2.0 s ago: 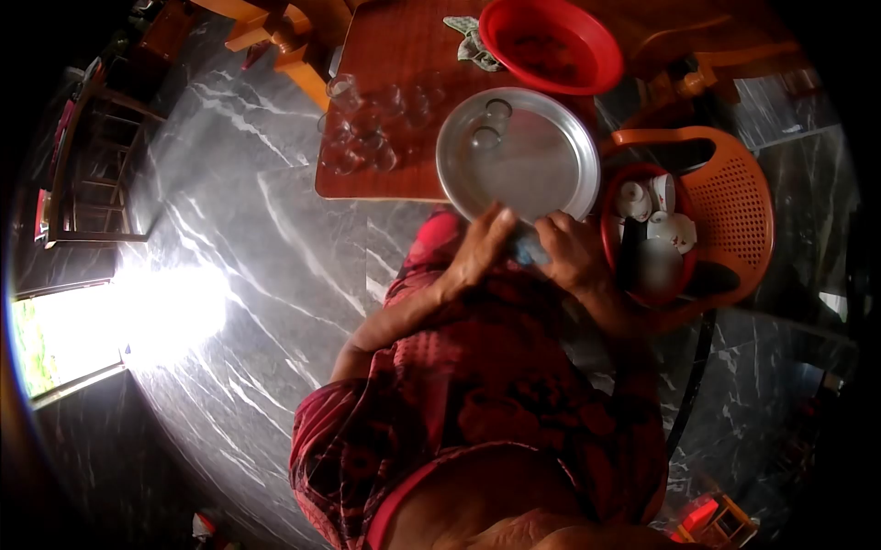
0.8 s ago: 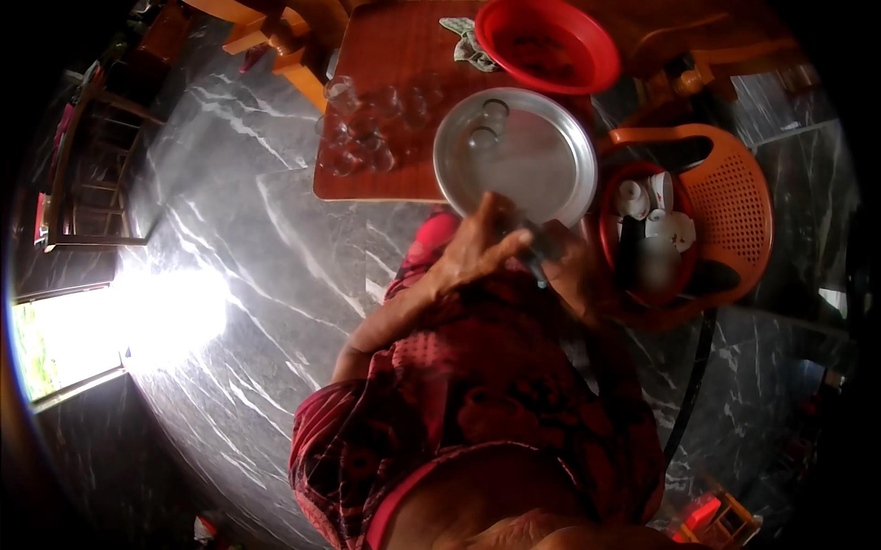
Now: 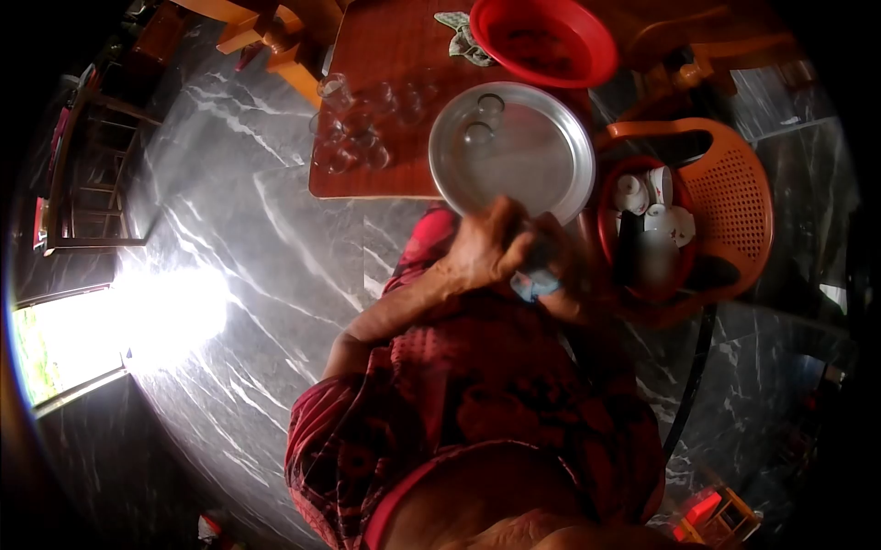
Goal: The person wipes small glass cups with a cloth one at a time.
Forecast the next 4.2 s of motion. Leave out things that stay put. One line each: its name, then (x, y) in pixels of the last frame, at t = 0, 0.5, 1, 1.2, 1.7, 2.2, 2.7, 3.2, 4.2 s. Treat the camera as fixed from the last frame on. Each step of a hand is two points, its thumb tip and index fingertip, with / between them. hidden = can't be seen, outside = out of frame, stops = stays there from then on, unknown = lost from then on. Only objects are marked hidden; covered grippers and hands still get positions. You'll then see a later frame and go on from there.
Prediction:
small clear glass cup: (523, 247) (512, 242) (520, 245) (519, 241) (520, 254) (499, 240) (497, 233) (516, 226) (508, 260)
light blue cloth: (535, 278) (530, 260) (531, 251) (530, 253) (544, 280) (569, 235) (515, 223) (532, 225) (537, 262)
left hand: (529, 234)/(517, 213) (519, 218)/(509, 201) (509, 209)/(510, 217) (506, 214)/(504, 210) (512, 265)/(517, 228) (502, 260)/(499, 225) (477, 199)/(513, 207) (513, 229)/(510, 204) (506, 277)/(515, 223)
right hand: (516, 244)/(520, 229) (526, 245)/(527, 232) (525, 248)/(528, 225) (523, 242)/(524, 228) (518, 237)/(499, 256) (582, 223)/(570, 212) (514, 263)/(530, 222) (533, 205)/(551, 175) (524, 258)/(533, 243)

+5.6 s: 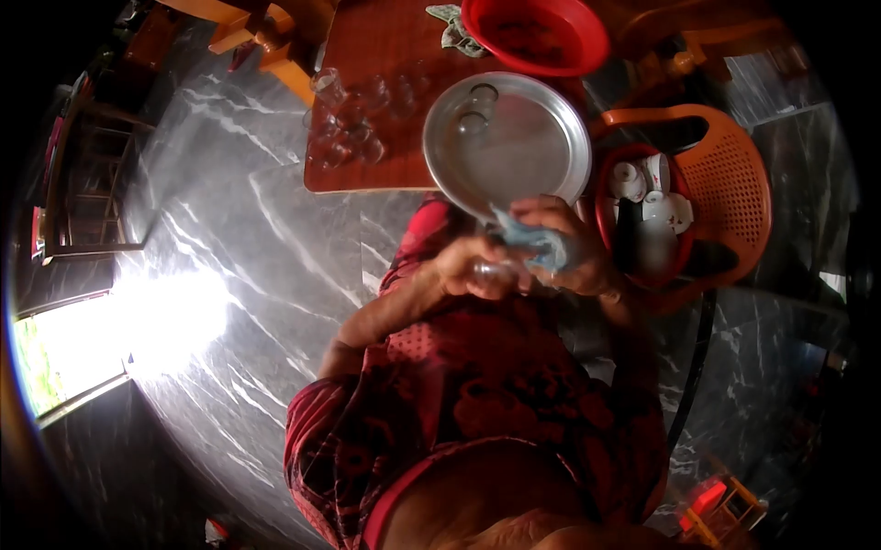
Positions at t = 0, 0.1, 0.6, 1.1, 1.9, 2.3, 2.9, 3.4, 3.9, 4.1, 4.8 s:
small clear glass cup: (498, 269) (496, 271) (515, 264) (518, 242) (511, 242) (519, 250) (489, 238) (503, 248) (497, 240) (485, 245) (493, 245)
light blue cloth: (534, 241) (533, 247) (535, 266) (544, 240) (530, 233) (534, 250) (495, 250) (516, 260) (525, 251) (487, 259) (511, 263)
left hand: (493, 244)/(536, 257) (492, 251)/(535, 263) (513, 280)/(520, 235) (519, 264)/(516, 215) (519, 263)/(508, 211) (519, 277)/(513, 217) (477, 218)/(494, 218) (493, 244)/(485, 214) (479, 210)/(491, 219) (482, 212)/(501, 226) (483, 232)/(482, 206)
right hand: (541, 276)/(532, 218) (534, 270)/(527, 227) (519, 241)/(522, 224) (531, 246)/(531, 221) (526, 243)/(531, 221) (524, 241)/(516, 237) (508, 252)/(496, 235) (504, 255)/(500, 238) (522, 254)/(521, 231) (509, 265)/(496, 244) (501, 251)/(490, 235)

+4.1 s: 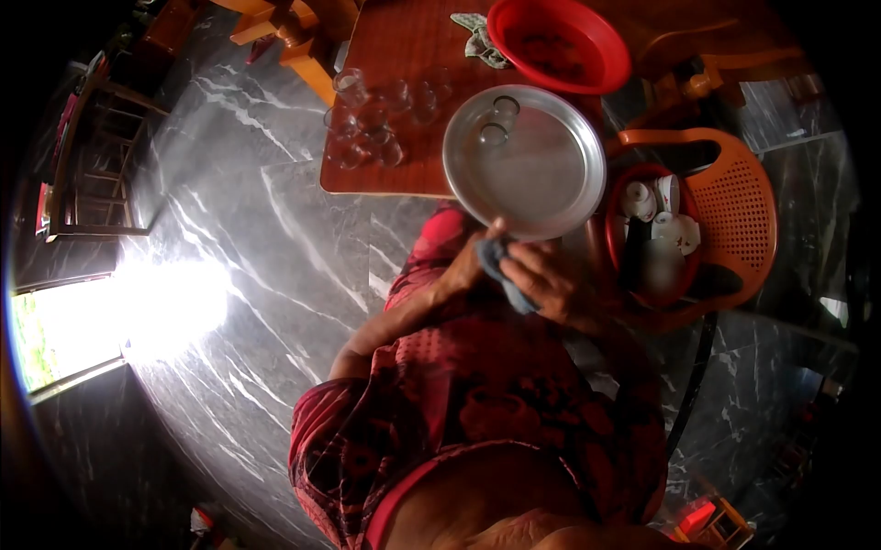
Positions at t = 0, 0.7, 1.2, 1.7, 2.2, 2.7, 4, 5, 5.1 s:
small clear glass cup: (501, 257) (511, 258) (511, 248) (504, 242) (517, 258) (493, 275) (502, 234) (488, 208) (489, 212)
light blue cloth: (504, 271) (526, 276) (542, 257) (528, 244) (527, 277) (531, 251) (515, 234) (506, 238) (508, 232)
left hand: (500, 224)/(517, 239) (503, 245)/(503, 219) (496, 215)/(506, 226) (493, 216)/(500, 216) (514, 250)/(505, 222) (508, 265)/(523, 275) (510, 227)/(518, 220) (474, 205)/(496, 208) (479, 208)/(501, 211)
right hand: (524, 278)/(514, 257) (517, 264)/(507, 248) (538, 258)/(539, 238) (523, 252)/(523, 221) (526, 263)/(515, 249) (545, 266)/(533, 239) (497, 254)/(543, 193) (492, 253)/(523, 199) (496, 249)/(528, 195)

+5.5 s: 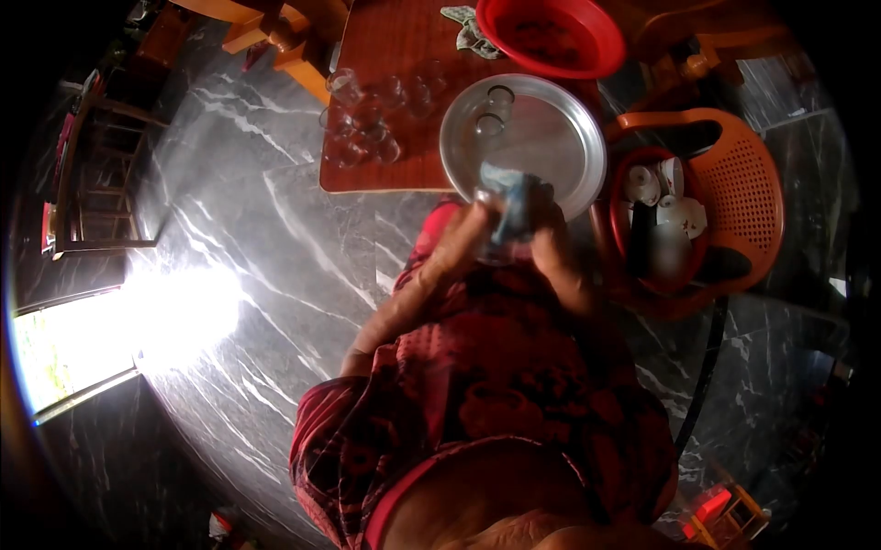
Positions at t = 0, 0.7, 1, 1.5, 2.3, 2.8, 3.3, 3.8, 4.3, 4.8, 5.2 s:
small clear glass cup: (493, 227) (478, 205) (483, 207) (507, 215) (517, 224) (511, 216) (507, 232) (520, 214) (498, 193) (507, 202) (493, 217)
light blue cloth: (509, 202) (511, 226) (537, 235) (538, 236) (544, 253) (538, 238) (539, 254) (553, 226) (504, 259) (519, 220) (542, 194)
left hand: (473, 205)/(506, 213) (496, 213)/(490, 188) (507, 232)/(501, 190) (501, 193)/(505, 195) (528, 241)/(521, 197) (516, 224)/(512, 200) (516, 259)/(520, 211) (531, 241)/(509, 202) (505, 205)/(502, 185) (510, 211)/(510, 193) (472, 200)/(511, 204)
right hand: (532, 195)/(515, 190) (523, 221)/(530, 192) (549, 200)/(521, 209) (529, 235)/(547, 199) (548, 216)/(518, 237) (543, 232)/(547, 213) (525, 239)/(517, 234) (537, 223)/(526, 225) (485, 205)/(518, 183) (513, 196)/(527, 185) (560, 156)/(546, 160)

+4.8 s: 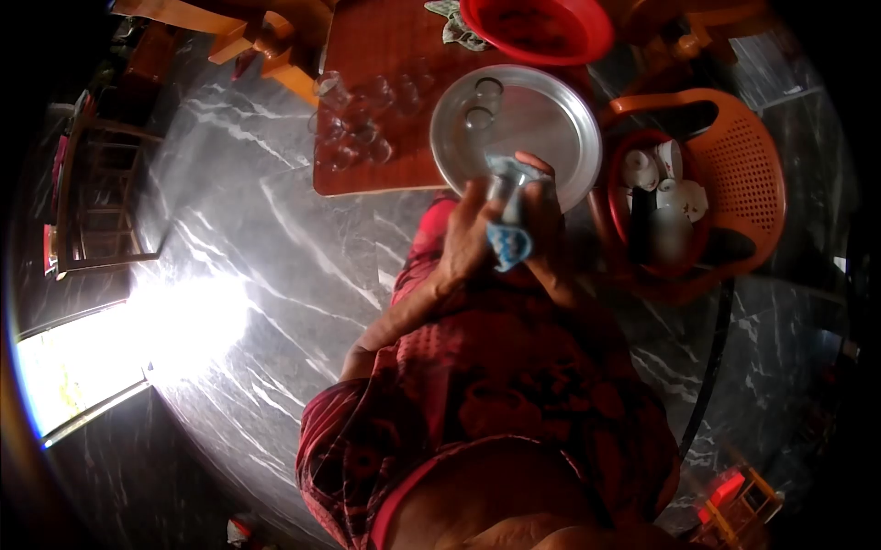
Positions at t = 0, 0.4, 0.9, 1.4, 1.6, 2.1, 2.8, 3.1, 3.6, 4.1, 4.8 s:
small clear glass cup: (498, 197) (484, 213) (475, 204) (478, 205) (481, 203) (497, 209) (477, 204) (489, 212) (466, 192) (477, 191) (476, 219)
light blue cloth: (511, 214) (536, 185) (501, 179) (491, 200) (496, 210) (540, 196) (488, 205) (501, 182) (478, 206) (504, 196) (518, 218)
left hand: (501, 206)/(502, 188) (462, 197)/(503, 198) (454, 188)/(489, 177) (482, 203)/(496, 189) (476, 199)/(500, 193) (479, 199)/(511, 201) (487, 203)/(494, 192) (474, 197)/(495, 190) (441, 185)/(471, 182) (478, 201)/(482, 179) (481, 213)/(488, 204)
right hand: (504, 190)/(517, 179) (551, 146)/(537, 151) (494, 222)/(502, 181) (487, 228)/(483, 193) (507, 208)/(508, 168) (556, 175)/(538, 162) (503, 194)/(496, 157) (511, 178)/(511, 148) (486, 221)/(513, 172) (511, 185)/(509, 157) (531, 230)/(519, 196)

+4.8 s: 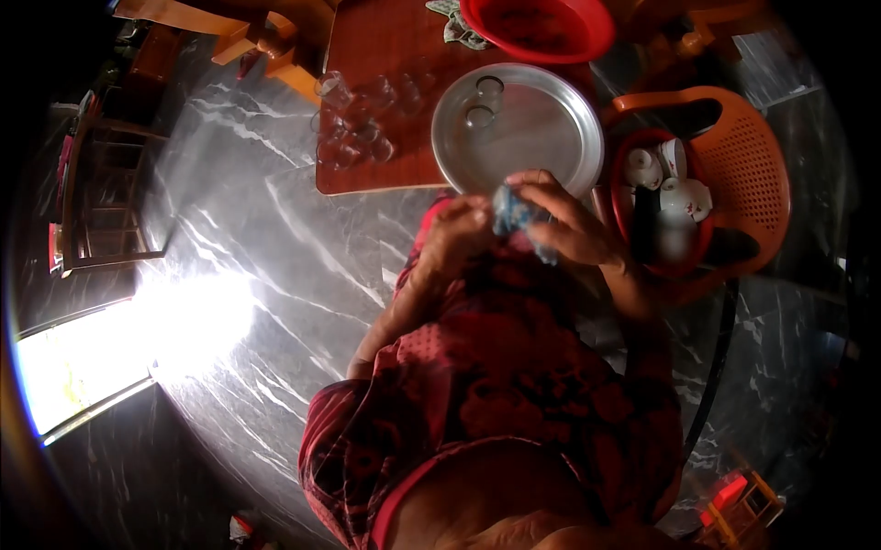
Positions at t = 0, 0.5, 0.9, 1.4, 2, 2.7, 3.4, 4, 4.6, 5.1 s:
small clear glass cup: (475, 217) (488, 228) (476, 226) (498, 241) (507, 238) (496, 229) (509, 233) (501, 229) (514, 231) (518, 243)
light blue cloth: (516, 216) (531, 234) (505, 225) (514, 260) (520, 239) (511, 235) (536, 251) (514, 236) (529, 248) (539, 259)
left hand: (479, 211)/(487, 202) (501, 228)/(504, 218) (477, 206)/(491, 206) (512, 236)/(521, 222) (519, 263)/(505, 215) (492, 201)/(498, 193) (519, 234)/(505, 194) (494, 196)/(501, 207) (508, 218)/(495, 198) (516, 267)/(519, 217)
right hand: (529, 228)/(517, 194) (544, 238)/(533, 211) (519, 238)/(518, 207) (534, 239)/(517, 224) (509, 256)/(509, 229) (518, 234)/(513, 207) (522, 220)/(507, 234) (529, 232)/(522, 212) (512, 222)/(503, 223) (522, 231)/(507, 235)

